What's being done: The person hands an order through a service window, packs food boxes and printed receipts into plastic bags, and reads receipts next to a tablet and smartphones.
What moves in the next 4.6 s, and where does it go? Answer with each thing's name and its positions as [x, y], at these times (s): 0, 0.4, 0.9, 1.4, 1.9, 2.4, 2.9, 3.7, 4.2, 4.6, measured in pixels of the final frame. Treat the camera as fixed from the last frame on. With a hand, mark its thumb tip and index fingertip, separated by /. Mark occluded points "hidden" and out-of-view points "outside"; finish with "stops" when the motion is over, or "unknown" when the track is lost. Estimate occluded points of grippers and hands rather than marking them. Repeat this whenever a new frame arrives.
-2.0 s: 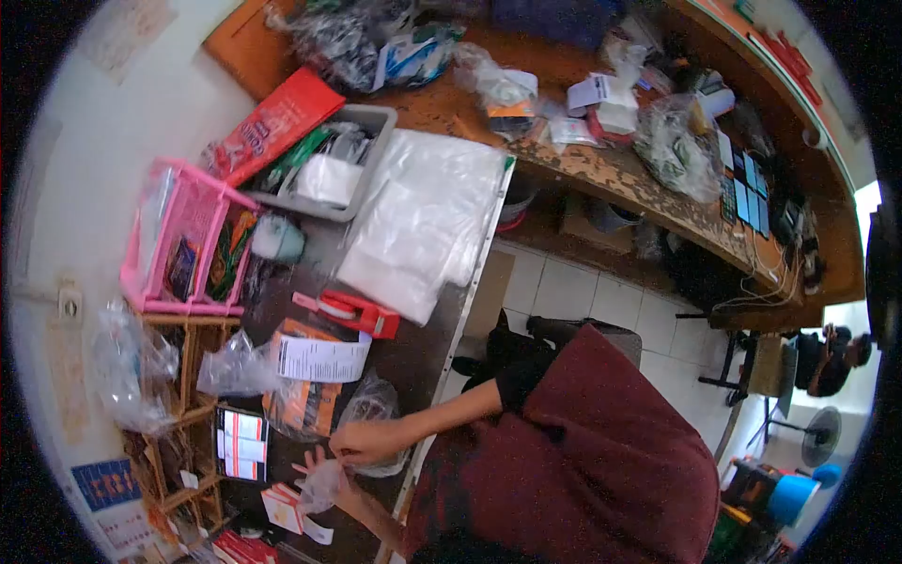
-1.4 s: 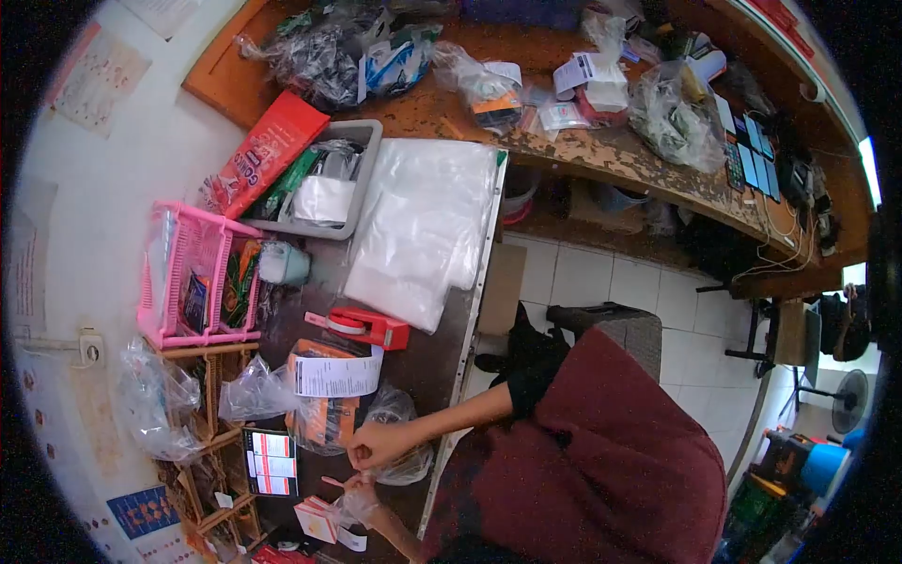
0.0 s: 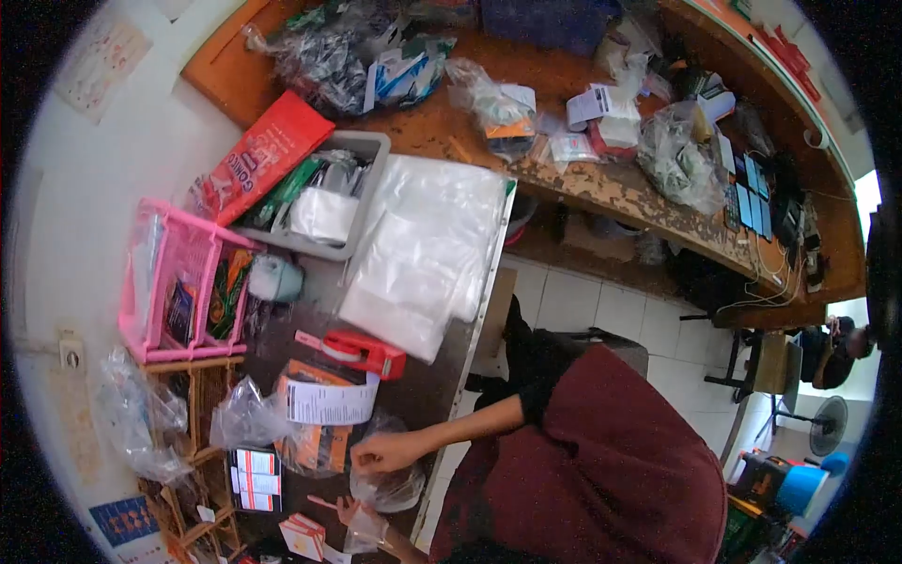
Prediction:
plastic bag of red and white food boxes: [613, 121] [613, 113] outside outside hidden hidden hidden hidden hidden hidden
small clear bag holding a cup: [385, 468] hidden hidden hidden [367, 479] [342, 509] [329, 547] [324, 526] [306, 531] [280, 540]
left hand: [362, 496]/[343, 497] [342, 372]/[320, 372] [318, 270]/[296, 268] [298, 345]/[275, 347] [333, 522]/[337, 517] [335, 527]/[333, 525] [324, 548]/[315, 549] [344, 548]/[342, 537] [317, 548]/[321, 544] [288, 558]/[292, 558]
right hand: [365, 459]/[361, 451] [621, 86]/[634, 81] outside outside outside [318, 513]/[306, 509] [346, 546]/[337, 553] [263, 487]/[237, 482] [228, 433]/[226, 427] [262, 444]/[246, 434]

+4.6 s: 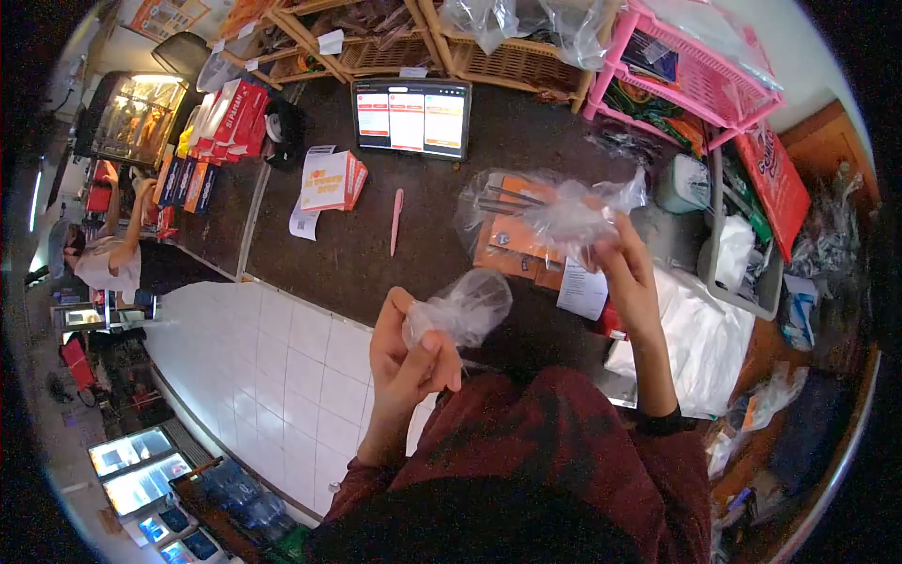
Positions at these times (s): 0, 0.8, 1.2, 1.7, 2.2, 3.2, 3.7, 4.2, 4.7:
plastic bag of orange boxes with receipt: [536, 228] [539, 230] [533, 279] [531, 310] [519, 313] [527, 324] [520, 325] [526, 337] [517, 324]
small clear bag holding a cup: [465, 310] [450, 311] [383, 291] [500, 225] [576, 262] [597, 270] [586, 294] [561, 296] [539, 278]
left hand: [429, 332]/[417, 324] [354, 316]/[355, 292] [292, 271]/[289, 245] [472, 210]/[459, 197] [544, 375]/[548, 291] [566, 294]/[564, 261] [560, 265]/[566, 271] [557, 347]/[549, 302] [510, 349]/[544, 324]
right hand: [597, 249]/[596, 209] [603, 195]/[603, 177] [574, 360]/[548, 325] [532, 389]/[499, 371] [563, 355]/[567, 314] [712, 179]/[715, 177] [712, 253]/[710, 252] [572, 357]/[570, 348] [548, 340]/[544, 331]

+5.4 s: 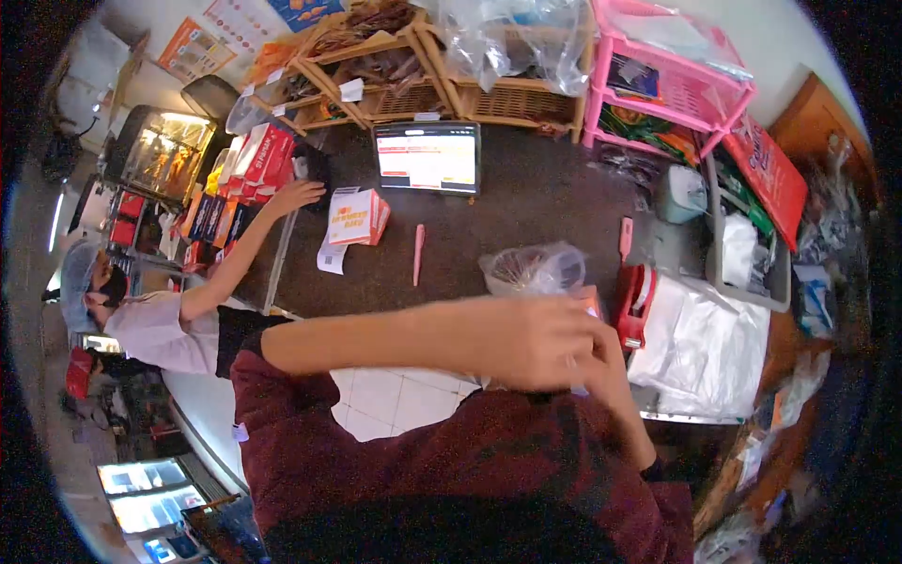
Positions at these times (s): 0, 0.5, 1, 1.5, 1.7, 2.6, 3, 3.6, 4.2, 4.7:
plastic bag of orange boxes with receipt: [543, 299] [540, 341] [546, 337] [551, 327] [563, 324] [611, 384] [774, 469] [803, 466] [804, 439] [809, 436]
small clear bag holding a cup: [538, 271] [552, 266] [559, 265] [563, 266] [587, 271] [678, 335] [836, 447] [809, 458] hidden hidden
left hand: [556, 377]/[591, 367] [548, 342]/[573, 298] [534, 343]/[574, 284] [547, 348]/[574, 302] [542, 346]/[563, 331] [663, 374]/[665, 357] unknown
right hand: [568, 338]/[563, 323] [562, 338]/[562, 322] [564, 341]/[561, 331] [566, 343]/[555, 328] [579, 336]/[562, 331] [619, 358]/[620, 332] unknown

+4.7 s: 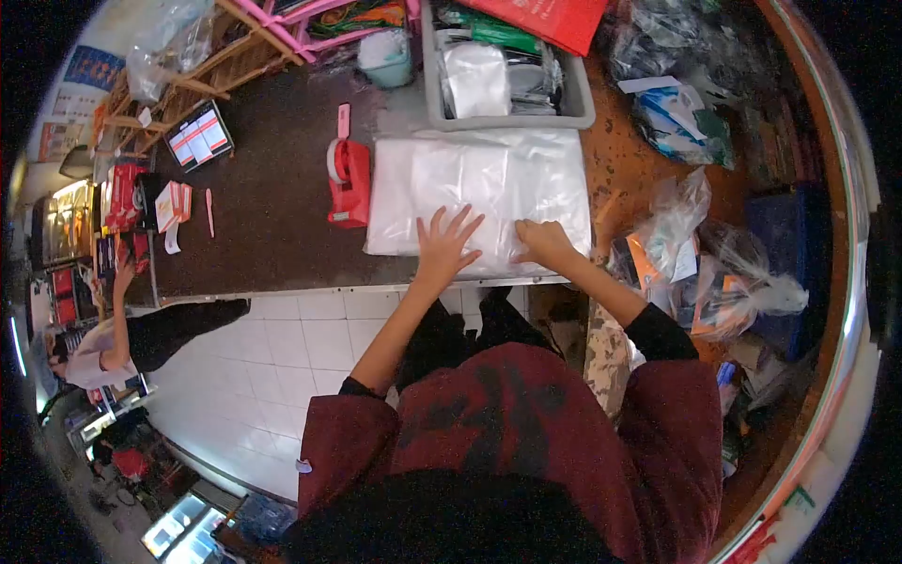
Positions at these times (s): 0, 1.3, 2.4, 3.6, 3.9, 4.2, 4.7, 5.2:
large clear plastic bag: hidden [307, 256] [237, 290] [210, 154] [234, 201] [245, 218] [226, 218] [208, 217]
small thin clear plastic bag: hidden hidden hidden [396, 9] [288, 205] hidden hidden hidden
small thin clear plastic bag: hidden hidden hidden hidden hidden [472, 78] [476, 76] [374, 76]
left hand: [480, 254]/[483, 216] [221, 267]/[232, 265] [218, 302]/[222, 296] [174, 175]/[206, 146] [156, 225]/[177, 203] [170, 256]/[189, 236] [174, 246]/[191, 226] [184, 237]/[198, 224]
right hand: [518, 256]/[525, 235] [455, 160]/[475, 143] [266, 270]/[276, 272] [362, 63]/[370, 54] [308, 176]/[301, 177] [481, 85]/[503, 74] [509, 54]/[518, 53] [402, 47]/[398, 38]

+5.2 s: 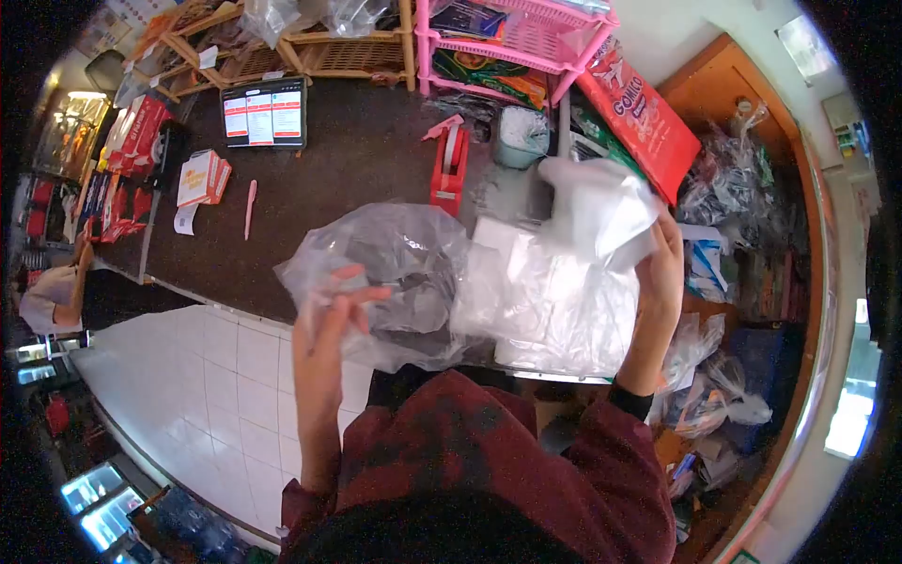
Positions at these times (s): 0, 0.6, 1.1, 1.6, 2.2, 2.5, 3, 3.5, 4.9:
large clear plastic bag: [388, 282] [342, 287] [346, 296] [349, 280] [348, 280] [344, 289] [320, 315] [282, 315] [167, 294]
small thin clear plastic bag: [599, 209] [461, 316] [433, 325] hidden hidden hidden hidden hidden hidden
small thin clear plastic bag: hidden hidden hidden [602, 208] [604, 202] [617, 203] [645, 218] hidden hidden
red food box with white label: hidden hidden hidden hidden hidden hidden hidden [73, 304] [54, 308]
left hand: [341, 297]/[355, 279] [413, 313]/[382, 267] [377, 321]/[357, 284] [300, 317]/[296, 317] [289, 313]/[290, 326] [285, 315]/[289, 321] [271, 338]/[284, 324] [186, 337]/[203, 317] [158, 293]/[168, 289]
right hand: [647, 210]/[637, 192] [512, 291]/[500, 307] [464, 313]/[458, 296] [423, 310]/[407, 298] [636, 198]/[640, 196] [661, 193]/[663, 188] [691, 195]/[696, 188] [379, 327]/[377, 318] [108, 305]/[78, 266]

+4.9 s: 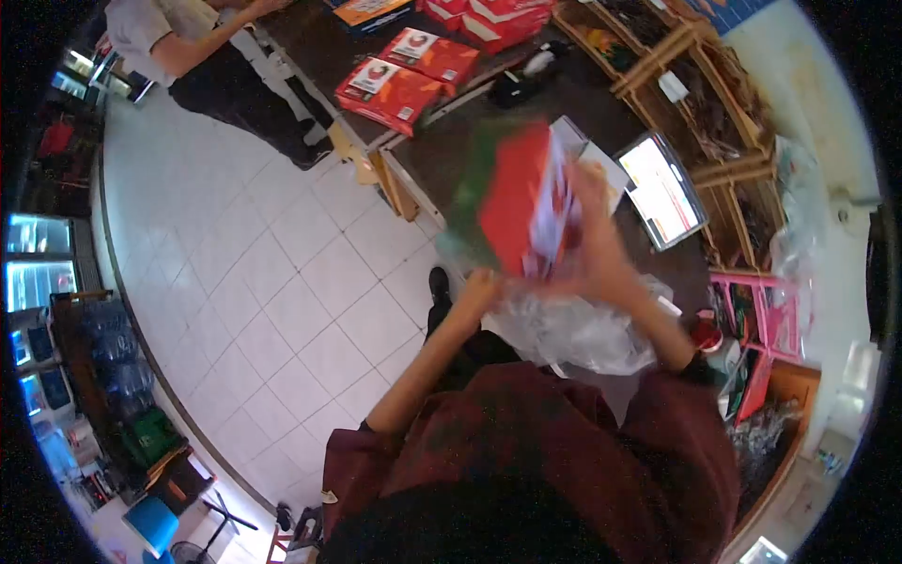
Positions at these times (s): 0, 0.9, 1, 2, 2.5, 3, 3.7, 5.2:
large clear plastic bag: [581, 324] [580, 352] [591, 355] [606, 314] [574, 302] [572, 304] [569, 313] [569, 313]
red food box with white label: [519, 200] [554, 352] [551, 336] [618, 300] [579, 283] [552, 277] stops
left hand: [510, 269]/[511, 268] [654, 474]/[660, 455] [645, 486]/[655, 465] [559, 359]/[565, 352] [537, 324]/[555, 324] [616, 342]/[627, 310] [659, 254]/[660, 231] [631, 203]/[626, 198]
right hand: [526, 275]/[561, 163] [553, 343]/[573, 314] [551, 329]/[571, 304] [621, 288]/[637, 272] [554, 301]/[594, 266] [557, 331]/[557, 311] [691, 236]/[686, 237] [687, 211]/[673, 203]

